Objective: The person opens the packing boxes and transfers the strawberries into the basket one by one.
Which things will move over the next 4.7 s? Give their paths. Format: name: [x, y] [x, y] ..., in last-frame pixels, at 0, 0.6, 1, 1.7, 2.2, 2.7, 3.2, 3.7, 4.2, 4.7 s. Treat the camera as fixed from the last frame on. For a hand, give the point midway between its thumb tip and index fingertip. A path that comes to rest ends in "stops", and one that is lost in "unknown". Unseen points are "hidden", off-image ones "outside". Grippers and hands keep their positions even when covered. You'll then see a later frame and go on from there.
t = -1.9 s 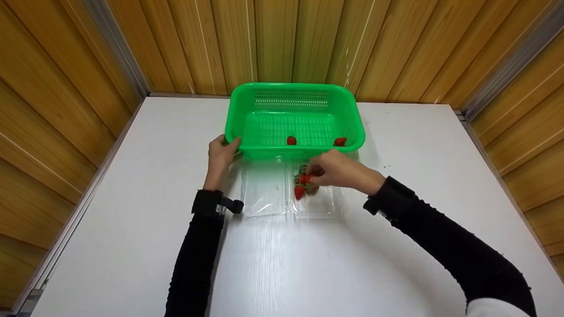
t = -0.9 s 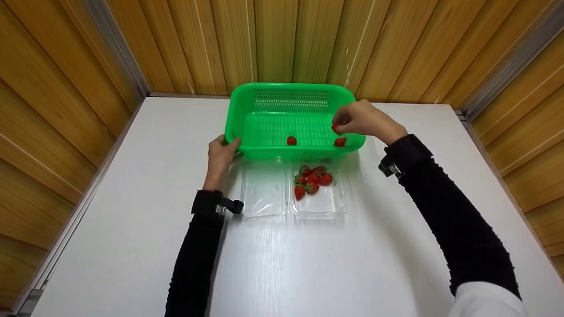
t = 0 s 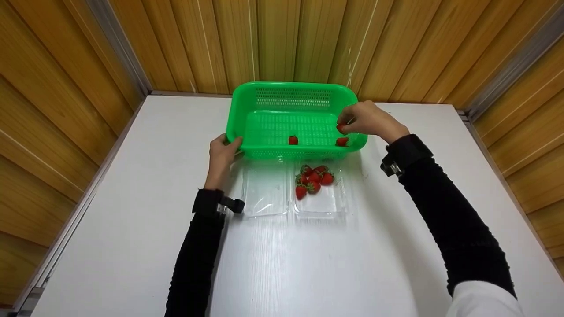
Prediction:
red strawberry: [340, 128] [341, 145] stops
red strawberry: [314, 187] [314, 187] [314, 187] [313, 187] [314, 188] [316, 182] [320, 170] [324, 156] [329, 135] [334, 130]
right hand: [345, 132] [349, 131] [333, 154] [317, 195] [319, 195] [321, 189] [324, 177] [327, 164] [332, 142] [335, 136]

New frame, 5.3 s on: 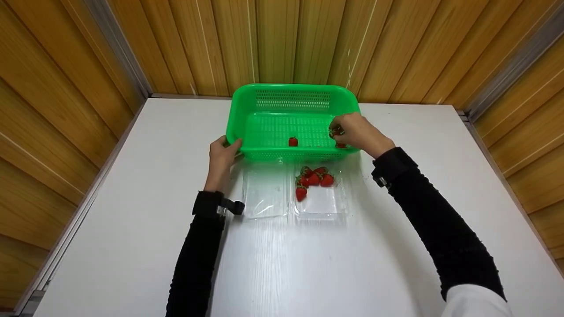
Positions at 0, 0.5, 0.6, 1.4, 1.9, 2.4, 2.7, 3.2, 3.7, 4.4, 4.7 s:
red strawberry: [300, 193] [300, 193] [300, 193] [300, 193] [302, 194] [304, 195] [305, 195] [305, 195] [306, 184] [318, 154] [324, 142]
right hand: [337, 139] [338, 139] [337, 140] [311, 194] [307, 201] [310, 204] [310, 199] [312, 200] [309, 192] [319, 162] [326, 150]

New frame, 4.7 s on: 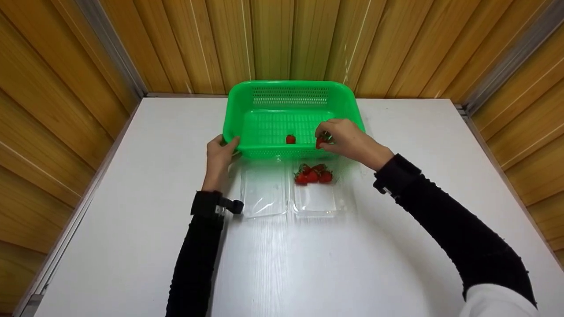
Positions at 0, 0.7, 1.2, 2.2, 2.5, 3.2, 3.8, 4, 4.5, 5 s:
red strawberry: [322, 139] [330, 127] [333, 127] [311, 113] stops
red strawberry: [300, 179] [300, 179] [300, 179] [300, 179] [300, 179] [301, 185] [302, 182] [304, 179] [307, 175] [314, 158]
right hand: [324, 147] [331, 132] [333, 132] [325, 151] [311, 177] [305, 191] [308, 189] [308, 187] [310, 183] [316, 167]

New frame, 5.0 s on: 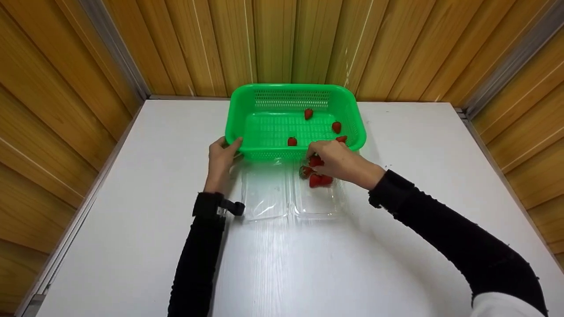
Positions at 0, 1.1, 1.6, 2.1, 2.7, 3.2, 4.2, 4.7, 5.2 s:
red strawberry: [315, 160] [336, 133] [336, 131] [338, 133] [305, 146] stops
right hand: [316, 169] [339, 141] [340, 141] [341, 142] [339, 143] [322, 177] [315, 192] [315, 195] [315, 186]

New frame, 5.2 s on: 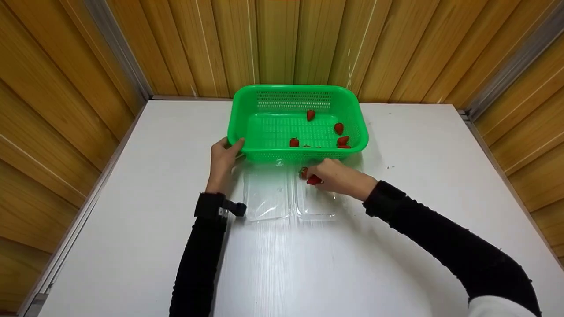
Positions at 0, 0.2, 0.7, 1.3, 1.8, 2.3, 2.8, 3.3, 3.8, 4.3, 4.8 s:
red strawberry: [314, 180] [318, 170] [328, 157] [337, 131] [339, 124] [339, 124] [323, 137] stops
right hand: [317, 188] [321, 179] [331, 168] [342, 141] [344, 132] [344, 133] [347, 132] [339, 152] [330, 188] stops

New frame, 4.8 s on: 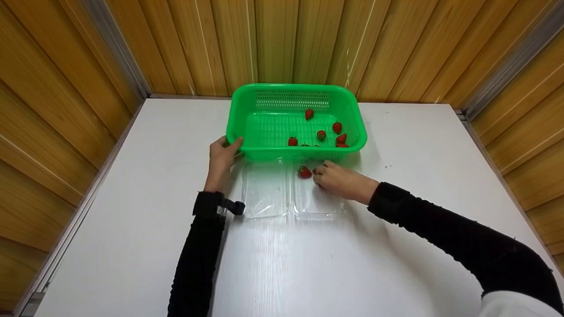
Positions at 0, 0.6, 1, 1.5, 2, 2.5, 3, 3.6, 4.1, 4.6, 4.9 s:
red strawberry: [323, 182] [322, 176] [327, 158] [340, 135] [342, 124] [341, 124] [341, 125] [341, 133] [333, 144] stops
right hand: [326, 186] [326, 182] [329, 166] [343, 143] [344, 131] [343, 133] [343, 135] [345, 141] [343, 142] [328, 172] [325, 180]

